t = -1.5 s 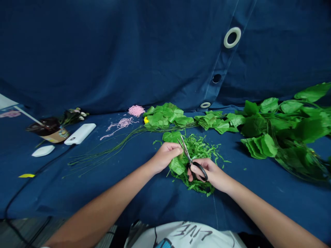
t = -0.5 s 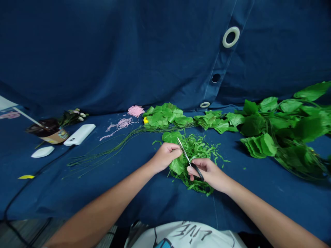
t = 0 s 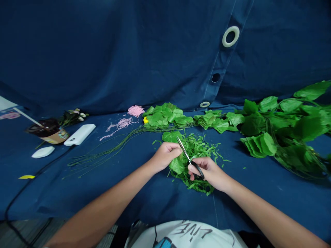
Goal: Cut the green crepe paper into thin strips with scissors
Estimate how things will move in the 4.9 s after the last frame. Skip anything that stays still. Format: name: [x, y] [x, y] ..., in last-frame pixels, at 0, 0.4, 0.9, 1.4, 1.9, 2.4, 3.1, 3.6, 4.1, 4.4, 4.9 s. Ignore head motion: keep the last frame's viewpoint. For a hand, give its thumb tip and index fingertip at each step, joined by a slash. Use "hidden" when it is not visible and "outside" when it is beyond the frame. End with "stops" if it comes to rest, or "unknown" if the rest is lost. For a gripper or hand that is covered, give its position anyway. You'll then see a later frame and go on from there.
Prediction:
green leaf-shaped paper piece: [177, 163] [178, 164] [178, 164] [179, 161] [178, 154] [177, 155] [174, 161] [173, 163] stops
left hand: [183, 150]/[178, 159] [184, 150]/[182, 158] [182, 154]/[175, 160] [185, 150]/[182, 157] [182, 142]/[184, 145] [183, 144]/[184, 148] [183, 151]/[184, 154] [182, 155]/[183, 158] stops
right hand: [188, 167]/[192, 177] [191, 165]/[190, 177] [188, 167]/[189, 178] [188, 165]/[191, 173] [190, 160]/[191, 168] [189, 163]/[191, 171] [189, 168]/[192, 177] [188, 169]/[192, 178] [189, 167]/[191, 177] [188, 169]/[191, 179] [188, 170]/[191, 179]

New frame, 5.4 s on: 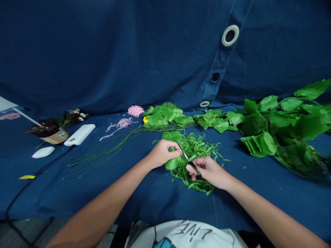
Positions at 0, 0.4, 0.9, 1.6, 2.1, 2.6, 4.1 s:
black-handled scissors: [188, 161] [190, 161] [190, 163] [190, 160] [190, 163] [194, 152] [198, 147]
green leaf-shaped paper piece: [172, 163] [173, 162] [172, 164] [173, 161] [172, 162] [176, 154] [179, 148]
left hand: [182, 152]/[183, 155] [182, 152]/[184, 155] [182, 155]/[182, 157] [183, 150]/[185, 154] [183, 153]/[183, 156] [180, 142]/[179, 150] [181, 141]/[183, 143]
right hand: [187, 169]/[191, 177] [190, 166]/[191, 177] [188, 170]/[192, 178] [190, 167]/[189, 176] [189, 171]/[191, 178] [191, 158]/[191, 166] [195, 152]/[193, 158]

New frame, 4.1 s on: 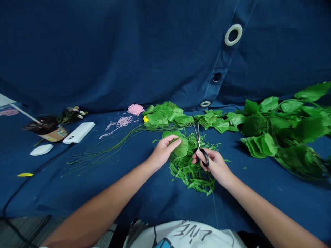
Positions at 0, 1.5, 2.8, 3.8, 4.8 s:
black-handled scissors: [199, 147] [191, 162] stops
green leaf-shaped paper piece: [180, 147] [176, 159] stops
left hand: [182, 141]/[184, 142] [184, 152]/[184, 155] stops
right hand: [196, 152]/[193, 158] [189, 169]/[191, 177] [188, 170]/[190, 178] [190, 167]/[190, 178] [188, 167]/[190, 178]

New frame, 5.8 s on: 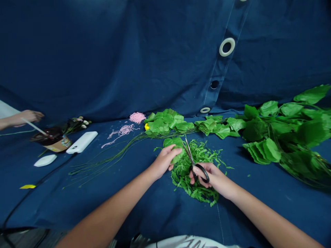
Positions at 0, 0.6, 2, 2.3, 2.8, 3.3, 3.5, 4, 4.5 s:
right hand: [193, 168]/[192, 179] [195, 164]/[193, 174] [190, 174]/[194, 183] [192, 172]/[192, 184] [191, 175]/[192, 187] [190, 177]/[192, 187] [190, 177]/[195, 185] [192, 173]/[192, 185] [191, 176]/[193, 187]

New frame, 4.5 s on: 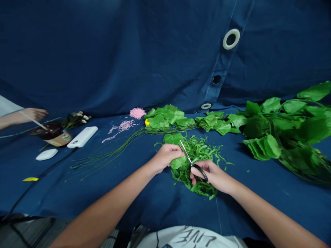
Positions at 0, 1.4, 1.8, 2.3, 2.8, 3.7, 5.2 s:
black-handled scissors: [192, 165] [192, 163] [195, 158] [194, 157] [192, 160] stops
green leaf-shaped paper piece: [177, 161] [178, 161] [181, 159] [179, 153] [176, 149] [178, 150] [178, 150]
left hand: [186, 153]/[183, 158] [186, 154]/[184, 157] [190, 160]/[189, 160] [187, 150]/[188, 155] [184, 147]/[183, 151] [186, 149]/[185, 154] [186, 147]/[185, 155]
right hand: [191, 171]/[192, 181] [190, 171]/[194, 178] [192, 166]/[194, 171] [191, 163]/[193, 170] [191, 167]/[190, 173] stops

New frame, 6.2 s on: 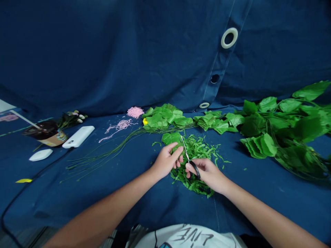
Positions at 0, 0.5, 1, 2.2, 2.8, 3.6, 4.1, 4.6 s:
left hand: [184, 147]/[183, 147] [184, 148]/[184, 149] [184, 147]/[184, 150] [185, 148]/[185, 151] [184, 148]/[184, 151] [185, 149]/[185, 153] [185, 150]/[185, 156] [184, 149]/[184, 156]

